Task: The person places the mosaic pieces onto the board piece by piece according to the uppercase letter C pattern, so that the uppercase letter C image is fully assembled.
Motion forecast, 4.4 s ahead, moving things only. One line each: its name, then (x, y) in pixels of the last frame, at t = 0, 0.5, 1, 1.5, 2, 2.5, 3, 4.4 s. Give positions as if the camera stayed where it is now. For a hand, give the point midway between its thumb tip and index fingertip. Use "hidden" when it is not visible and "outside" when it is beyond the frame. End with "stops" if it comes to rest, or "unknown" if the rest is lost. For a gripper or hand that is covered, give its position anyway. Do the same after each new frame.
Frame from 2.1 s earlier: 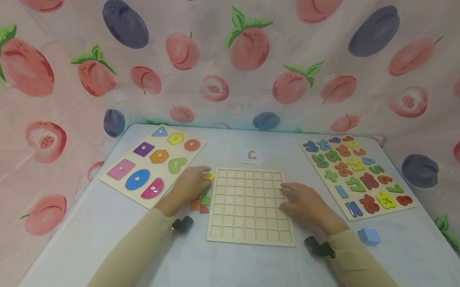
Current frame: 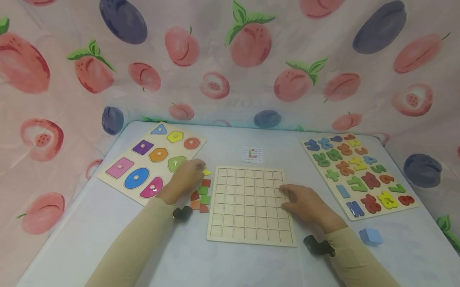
yellow quarter-circle mosaic piece: (207, 172) (209, 172) (208, 171) (209, 172) (210, 171) (210, 170) (217, 172) (239, 179)
left hand: (206, 169) (213, 171) (212, 170) (214, 171) (212, 169) (214, 169) (220, 171) (242, 177)

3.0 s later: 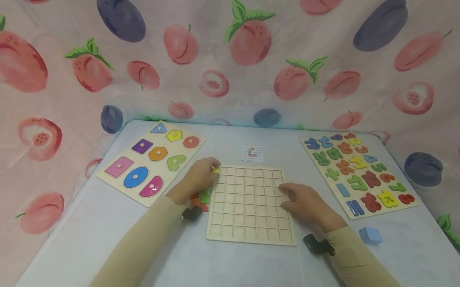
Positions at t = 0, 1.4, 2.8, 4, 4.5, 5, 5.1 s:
yellow quarter-circle mosaic piece: (216, 171) (238, 178) stops
left hand: (220, 170) (242, 176) (242, 178) (225, 174) (210, 177) (206, 179) (207, 179)

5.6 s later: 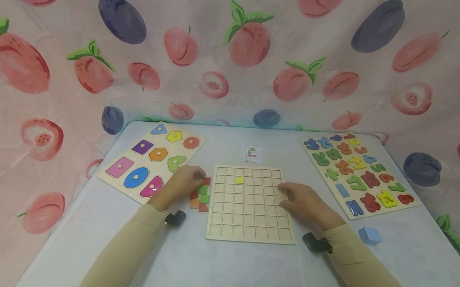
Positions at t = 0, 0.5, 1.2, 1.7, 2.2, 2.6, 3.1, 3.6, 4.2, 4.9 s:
red square mosaic piece: (207, 181) (207, 179) (208, 176) (221, 175) (234, 177) (240, 179) (245, 180) stops
left hand: (208, 179) (208, 179) (209, 175) (222, 174) (234, 175) (240, 177) (245, 178) stops

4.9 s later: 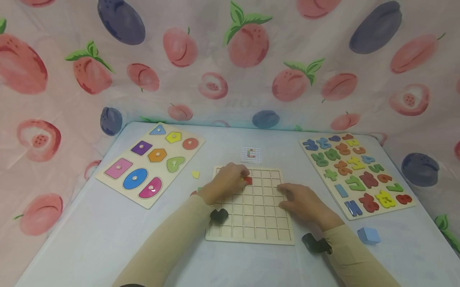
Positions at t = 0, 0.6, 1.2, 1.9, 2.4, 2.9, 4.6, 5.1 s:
left hand: (248, 177) (225, 170) (202, 170) (199, 173) (204, 172) stops

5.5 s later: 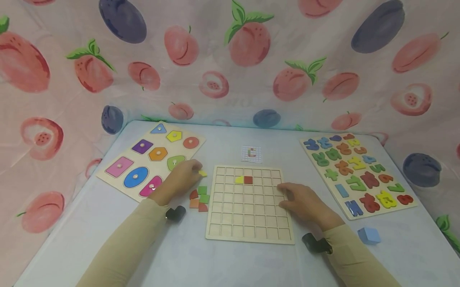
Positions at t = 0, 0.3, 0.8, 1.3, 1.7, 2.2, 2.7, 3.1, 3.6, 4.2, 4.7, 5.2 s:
yellow quarter-circle mosaic piece: (203, 173) (211, 172) (225, 172) (239, 175) (249, 178) (256, 179) stops
left hand: (203, 171) (211, 169) (226, 170) (239, 174) (250, 176) (256, 178) (259, 178) (259, 178) (258, 178) (258, 178) (257, 178) (251, 173)

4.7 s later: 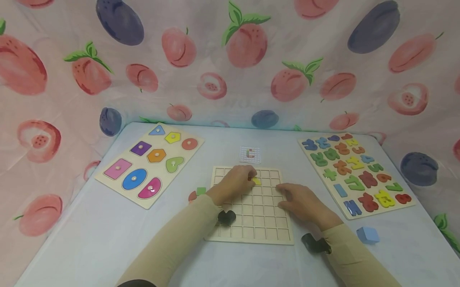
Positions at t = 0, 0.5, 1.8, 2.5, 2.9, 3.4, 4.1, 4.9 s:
left hand: (256, 178) (249, 173) (218, 170) (205, 174) (201, 177) (200, 183) (202, 186) (202, 187)

